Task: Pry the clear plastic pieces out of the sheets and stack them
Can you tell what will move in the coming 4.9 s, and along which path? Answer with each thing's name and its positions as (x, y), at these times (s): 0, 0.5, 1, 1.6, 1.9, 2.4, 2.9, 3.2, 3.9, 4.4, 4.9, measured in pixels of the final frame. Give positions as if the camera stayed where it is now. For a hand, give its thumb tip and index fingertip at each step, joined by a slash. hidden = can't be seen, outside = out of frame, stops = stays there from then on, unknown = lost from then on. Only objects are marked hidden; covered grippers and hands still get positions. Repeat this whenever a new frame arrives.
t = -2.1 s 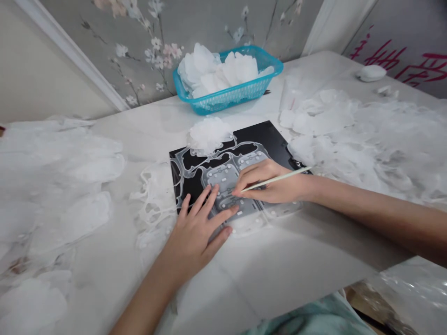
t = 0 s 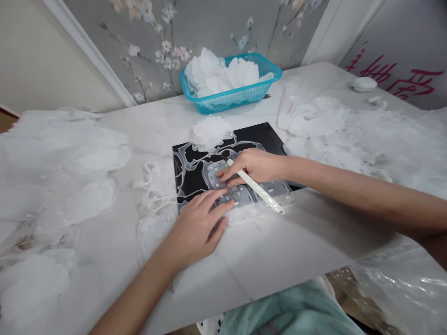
pale green craft knife: (254, 186) (247, 194) (244, 187) (246, 157) (279, 100) (229, 154) (266, 172) (311, 127) (294, 154) (303, 161) hidden
clear molded plastic sheet: (219, 185) (220, 185) (220, 184) (221, 188) (222, 188) (216, 192) (220, 189) (224, 172) stops
clear square plastic piece: (219, 173) (217, 174) (219, 170) (234, 147) (255, 106) (206, 129) (211, 127) stops
clear square plastic piece: (248, 157) (248, 157) (248, 159) (248, 162) (248, 163) (237, 176) (241, 174) (252, 156) stops
left hand: (225, 219)/(234, 204) (225, 217)/(233, 205) (222, 214)/(228, 203) (218, 216)/(229, 210) (213, 216)/(221, 215) (216, 208)/(220, 204) (201, 206)/(214, 189) (240, 195)/(250, 184) (248, 207)/(258, 188) stops
right hand: (229, 186)/(219, 183) (228, 180)/(226, 179) (227, 186)/(221, 176) (234, 142)/(235, 147) (260, 101)/(261, 106) (215, 143)/(212, 134) (247, 165)/(246, 165) (280, 112)/(268, 116) (266, 172)/(266, 174) (268, 175)/(271, 180) unknown

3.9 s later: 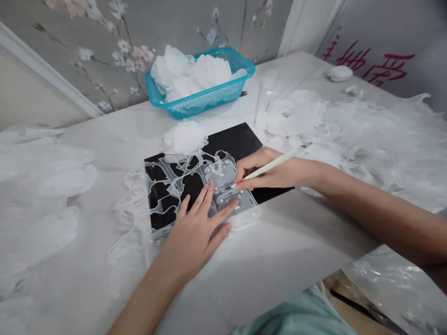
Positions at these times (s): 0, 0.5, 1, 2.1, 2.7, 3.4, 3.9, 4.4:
pale green craft knife: (269, 167) (278, 174) hidden (294, 77) (227, 157) (311, 109) (291, 108) (266, 107)
clear molded plastic sheet: (198, 191) (199, 192) (199, 192) (196, 205) (190, 212) (205, 202) (191, 205) (192, 203)
clear square plastic piece: (220, 173) (220, 173) (220, 173) (282, 74) (188, 143) stops
clear square plastic piece: hidden hidden hidden hidden hidden (213, 206) (190, 213) (190, 212)
clear square plastic piece: hidden hidden hidden hidden hidden (243, 189) (199, 196) (200, 196)
left hand: (228, 225)/(238, 202) (228, 225)/(238, 201) (229, 223)/(239, 201) (229, 227)/(238, 201) (231, 230)/(239, 204) (175, 221)/(187, 208) (186, 237)/(189, 203) (194, 233)/(188, 197)
right hand: (240, 190)/(243, 189) (243, 193)/(248, 197) unknown

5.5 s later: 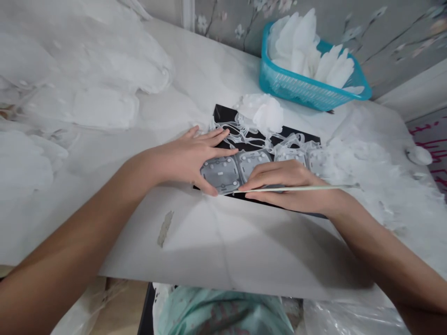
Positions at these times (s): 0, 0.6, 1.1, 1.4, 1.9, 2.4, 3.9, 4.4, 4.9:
pale green craft knife: (293, 189) (290, 187) (289, 187) (304, 190) (264, 194) (242, 198) (271, 178) (300, 146) (428, 95)
clear molded plastic sheet: (256, 161) (256, 160) (256, 160) (256, 160) (256, 160) (253, 160) (316, 146) (289, 152) (290, 161)
clear square plastic piece: (221, 174) (221, 174) (221, 174) (221, 174) (221, 174) (214, 174) (226, 160) (259, 128) outside
clear square plastic piece: (254, 165) (254, 165) (254, 165) (254, 165) (254, 165) (254, 165) (307, 159) (274, 161) (259, 174)
clear square plastic piece: (290, 157) (290, 157) (290, 157) (290, 157) (290, 157) (290, 157) (358, 154) (331, 161) (307, 168)
right hand: (253, 195)/(241, 194) (246, 195)/(237, 196) (248, 195)/(237, 198) (258, 192)/(248, 203) (241, 178)/(227, 175) (227, 189)/(225, 189) (244, 193)/(237, 172) (290, 117)/(280, 123) (441, 50)/(393, 59)

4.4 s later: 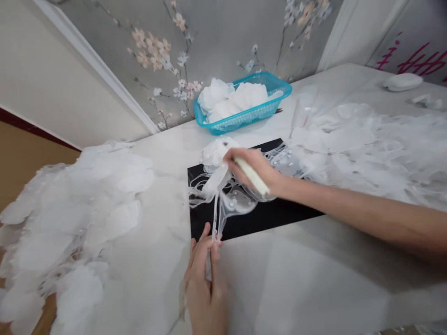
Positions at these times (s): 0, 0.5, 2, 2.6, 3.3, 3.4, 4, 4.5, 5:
pale green craft knife: (251, 176) (316, 86) (279, 202) (299, 195) (268, 234) (259, 234) (271, 83) (276, 154) (295, 188)
clear molded plastic sheet: (239, 191) (245, 197) (244, 194) (245, 193) (245, 193) (245, 193) (250, 196) (234, 202) (233, 198)
clear square plastic piece: (217, 180) (297, 56) (224, 154) (224, 154) (224, 154) (224, 154) (224, 154) hidden hidden
clear square plastic piece: (237, 200) (230, 218) (232, 216) (232, 216) (229, 220) (229, 222) (250, 71) (223, 153) (223, 153)
clear square plastic piece: (277, 178) (264, 193) (257, 190) (257, 190) (257, 190) (257, 190) (258, 196) (243, 205) (243, 202)
left hand: (216, 245)/(222, 243) (213, 254)/(221, 254) (257, 265)/(251, 232) (256, 264)/(251, 234) (254, 264)/(248, 235) (254, 265)/(248, 235) (253, 266)/(245, 233) (199, 250)/(197, 239) (262, 251)/(250, 219)
right hand: (228, 163)/(227, 169) (290, 67)/(273, 83) (253, 227)/(248, 229) (266, 217)/(267, 229) (248, 223)/(240, 227) (245, 222)/(235, 223) (269, 70)/(258, 74) (239, 147)/(227, 144) (261, 207)/(260, 203)

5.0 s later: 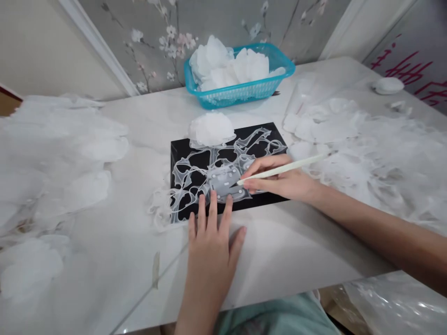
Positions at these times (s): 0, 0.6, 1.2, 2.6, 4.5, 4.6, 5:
pale green craft knife: (281, 169) (278, 191) hidden (253, 202) (235, 160) (249, 256) (282, 181)
clear molded plastic sheet: (217, 177) (218, 176) (219, 176) (210, 182) hidden (189, 231) (207, 193)
clear square plastic piece: (226, 181) (226, 183) (226, 183) (222, 183) (213, 127) stops
left hand: (239, 228)/(231, 198) (236, 233)/(235, 206) (235, 231)/(235, 206) (228, 222)/(224, 217) unknown
right hand: (245, 186)/(244, 183) (243, 201)/(239, 204) unknown

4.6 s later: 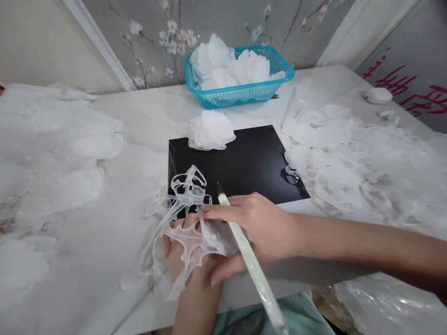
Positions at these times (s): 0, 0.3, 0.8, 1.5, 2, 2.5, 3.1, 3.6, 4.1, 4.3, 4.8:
pale green craft knife: (250, 258) (281, 184) (266, 199) (303, 182) (320, 197) (370, 215) (365, 145) (340, 177) (330, 188) (333, 194) (351, 165)
clear molded plastic sheet: (190, 233) (206, 194) (212, 193) (227, 176) (235, 177) (247, 180) (236, 179) (231, 179) stops
right hand: (213, 254)/(209, 218) (249, 171)/(254, 177) (247, 186)/(242, 185) (275, 169)/(265, 163) (294, 202)/(287, 190) (299, 183)/(299, 190) (321, 125)/(297, 129) (282, 189)/(279, 188) (278, 197)/(274, 204) (281, 199)/(274, 207) (306, 172)/(293, 170)

